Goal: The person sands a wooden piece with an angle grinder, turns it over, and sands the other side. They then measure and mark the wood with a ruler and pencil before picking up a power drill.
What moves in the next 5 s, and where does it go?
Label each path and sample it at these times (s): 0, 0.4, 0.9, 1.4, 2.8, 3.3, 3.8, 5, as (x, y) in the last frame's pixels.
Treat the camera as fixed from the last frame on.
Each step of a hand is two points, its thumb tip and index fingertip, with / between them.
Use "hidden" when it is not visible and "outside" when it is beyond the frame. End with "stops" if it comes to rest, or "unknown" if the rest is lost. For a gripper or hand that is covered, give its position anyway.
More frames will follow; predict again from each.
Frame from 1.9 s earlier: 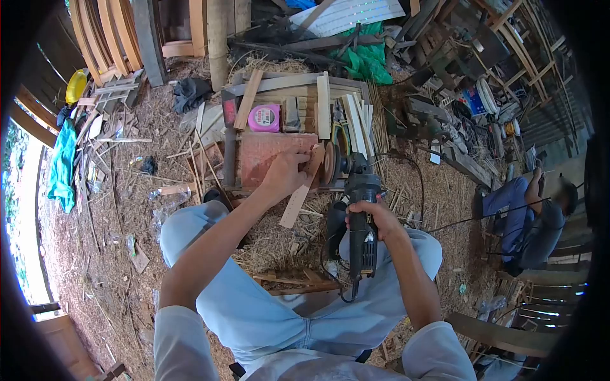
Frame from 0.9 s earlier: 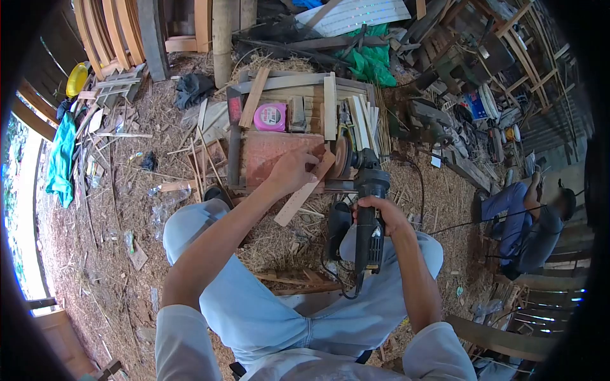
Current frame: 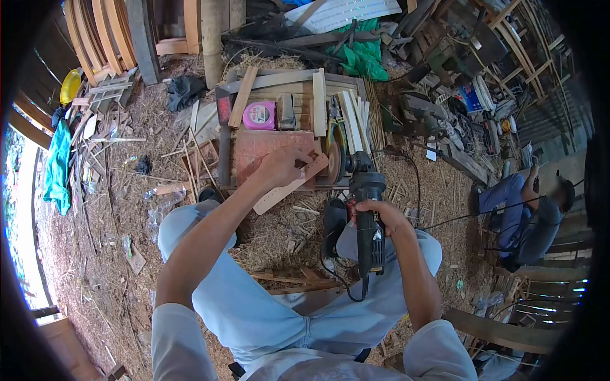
small wooden strip with holes: (291, 185) (300, 177) (273, 165) (281, 164) (288, 181) (288, 140) (289, 138) (280, 158)
black angle grinder: (368, 208) (377, 205) (367, 208) (368, 207) (367, 208) (371, 186) (369, 188) (369, 199)
left hand: (303, 174)/(309, 161) (307, 180)/(311, 166) (284, 173)/(291, 154) (293, 174)/(300, 155) (299, 170)/(290, 154) (280, 122)/(276, 113) (278, 120)/(288, 110) (287, 154)/(295, 135)
right hand: (358, 203)/(357, 204) (369, 199)/(367, 200) (357, 205)/(355, 204) (357, 205)/(356, 204) (356, 206)/(356, 204) (362, 180)/(359, 178) (360, 182)/(360, 174) (357, 197)/(362, 191)

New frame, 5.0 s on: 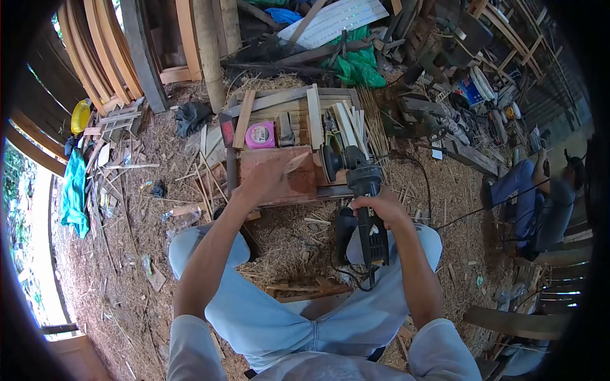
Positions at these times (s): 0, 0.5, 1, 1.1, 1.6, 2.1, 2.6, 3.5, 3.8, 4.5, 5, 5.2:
small wooden strip with holes: (281, 172) (278, 174) (278, 165) (278, 164) (283, 166) (282, 164) (286, 162) (286, 170) (286, 172) (272, 163) stops
black angle grinder: (368, 203) (368, 206) (370, 207) (369, 207) (366, 210) (367, 209) (364, 212) (370, 210) (371, 212) (373, 165) (382, 165) (389, 167)
left hand: (287, 168)/(293, 150) (290, 180)/(294, 157) (281, 173)/(290, 156) (282, 172)/(288, 154) (289, 173)/(294, 157) (287, 172)/(293, 159) (283, 172)/(294, 160) (293, 176)/(297, 163) (292, 176)/(295, 164) (325, 218)/(321, 190) (353, 233)/(346, 200) (367, 221)/(355, 205)
right hand: (356, 202)/(361, 196) (357, 202)/(358, 199) (360, 205)/(359, 205) (358, 206)/(358, 205) (355, 209)/(356, 207) (354, 209)/(358, 203) (352, 214)/(356, 205) (359, 210)/(361, 205) (361, 213)/(362, 209) (363, 154)/(361, 156) (371, 150)/(372, 148) (377, 151)/(378, 149)

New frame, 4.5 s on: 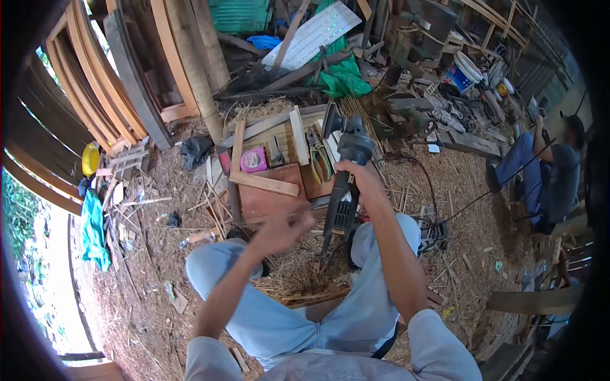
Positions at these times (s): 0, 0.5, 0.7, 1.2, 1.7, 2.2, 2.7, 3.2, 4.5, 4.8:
small wooden strip with holes: (264, 183) (264, 183) (264, 183) (264, 183) (264, 183) (264, 183) (264, 183) (264, 183) (258, 165) (251, 170)
black angle grinder: (347, 171) (351, 169) (357, 170) (380, 171) (414, 165) (387, 167) (368, 161) (367, 162) (352, 151) (352, 151)
left hand: (312, 225)/(307, 201) (341, 236)/(332, 207) (349, 223)/(341, 211) (390, 199)/(379, 194) (418, 188)/(406, 177) (391, 182)/(384, 173) (376, 174)/(366, 167) (379, 178)/(375, 175) (242, 160)/(256, 151) (226, 158)/(248, 143)
right hand: (338, 163)/(339, 165) (342, 158)/(346, 156) (349, 158)/(352, 156) (376, 158)/(377, 158) (408, 163)/(412, 161) (384, 167)/(389, 165) (363, 162)/(373, 158) (372, 164)/(379, 160) (273, 190)/(269, 175) (275, 193)/(266, 171)

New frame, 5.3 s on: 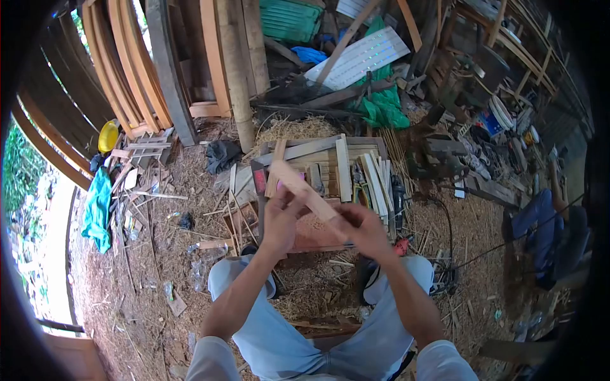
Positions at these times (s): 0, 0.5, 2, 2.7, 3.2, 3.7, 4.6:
small wooden strip with holes: (310, 197) (302, 186) (303, 197) (322, 201) (318, 203) (318, 186) (333, 171)
left hand: (302, 190)/(303, 180) (288, 183)/(286, 178) (288, 183)/(288, 173) (307, 197)/(307, 180) (296, 195)/(285, 172) (274, 180)/(269, 180) (290, 175)/(280, 171)
right hand: (334, 222)/(335, 207) (348, 195)/(351, 179) (350, 215)/(341, 210) (342, 212)/(335, 207) (341, 215)/(336, 206) (356, 196)/(356, 183) (376, 177)/(382, 175)

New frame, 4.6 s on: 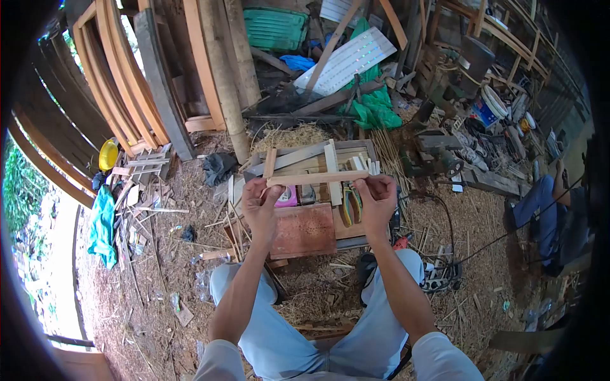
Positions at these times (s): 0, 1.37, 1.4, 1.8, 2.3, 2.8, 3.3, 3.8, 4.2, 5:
small wooden strip with holes: (317, 177) (291, 187) (291, 187) (294, 194) (297, 220) (305, 230) (305, 230) (297, 231) stops
left hand: (276, 184)/(266, 181) (267, 180)/(244, 165) (270, 181)/(242, 164) (285, 187)/(259, 157) (301, 199)/(302, 191) (292, 230)/(298, 214) (293, 242)/(302, 227) (275, 245)/(281, 229) (264, 245)/(252, 225) (270, 232)/(266, 228)
right hand: (361, 180)/(367, 177) (328, 205)/(332, 194) (327, 206)/(331, 195) (314, 221)/(317, 210) (321, 207)/(321, 201) (333, 223)/(336, 214) (332, 230)/(326, 217) (333, 230)/(323, 219) (333, 231)/(331, 216) (324, 226)/(338, 214)

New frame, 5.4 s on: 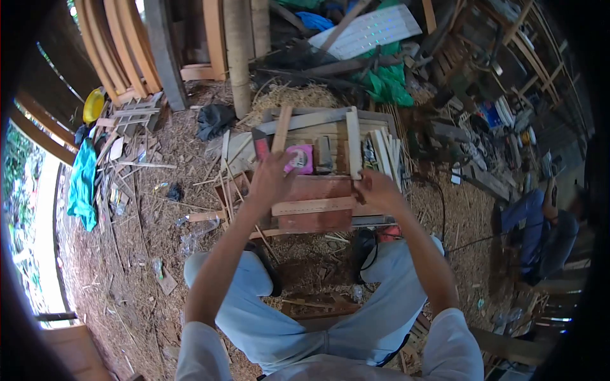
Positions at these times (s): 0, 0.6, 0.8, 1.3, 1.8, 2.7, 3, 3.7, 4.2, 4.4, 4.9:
small wooden strip with holes: (313, 206) (313, 206) (313, 206) (306, 198) (293, 225) (297, 218) (298, 217) (309, 215) (307, 214) (312, 204) (307, 203)
reddish-brown wooden block: (315, 204) (315, 204) (315, 205) (306, 195) (297, 225) (304, 215) (304, 214) (310, 212) (309, 208) (314, 201) (309, 197)
red pencil: hidden hidden hidden hidden (330, 178) (313, 176) (308, 175) (316, 175) (330, 152) (354, 146) (400, 178)
left hand: (292, 168)/(291, 151) (322, 133)/(319, 132) (346, 223)/(364, 182) (319, 226)/(345, 186) (304, 255)/(340, 230) (312, 246)/(319, 199) (301, 246)/(308, 196) (298, 241)/(315, 193) (297, 239)/(317, 189) (303, 228)/(321, 180) (315, 228)/(323, 177)
right hand: (358, 179)/(363, 168) (402, 160)/(404, 163) (375, 179)/(383, 171) (377, 184)/(385, 172) (362, 180)/(360, 174) (344, 173)/(338, 164) (345, 179)/(339, 164) (337, 176)/(334, 167) (350, 154)/(348, 152) (381, 142)/(372, 142) (392, 151)/(395, 152)

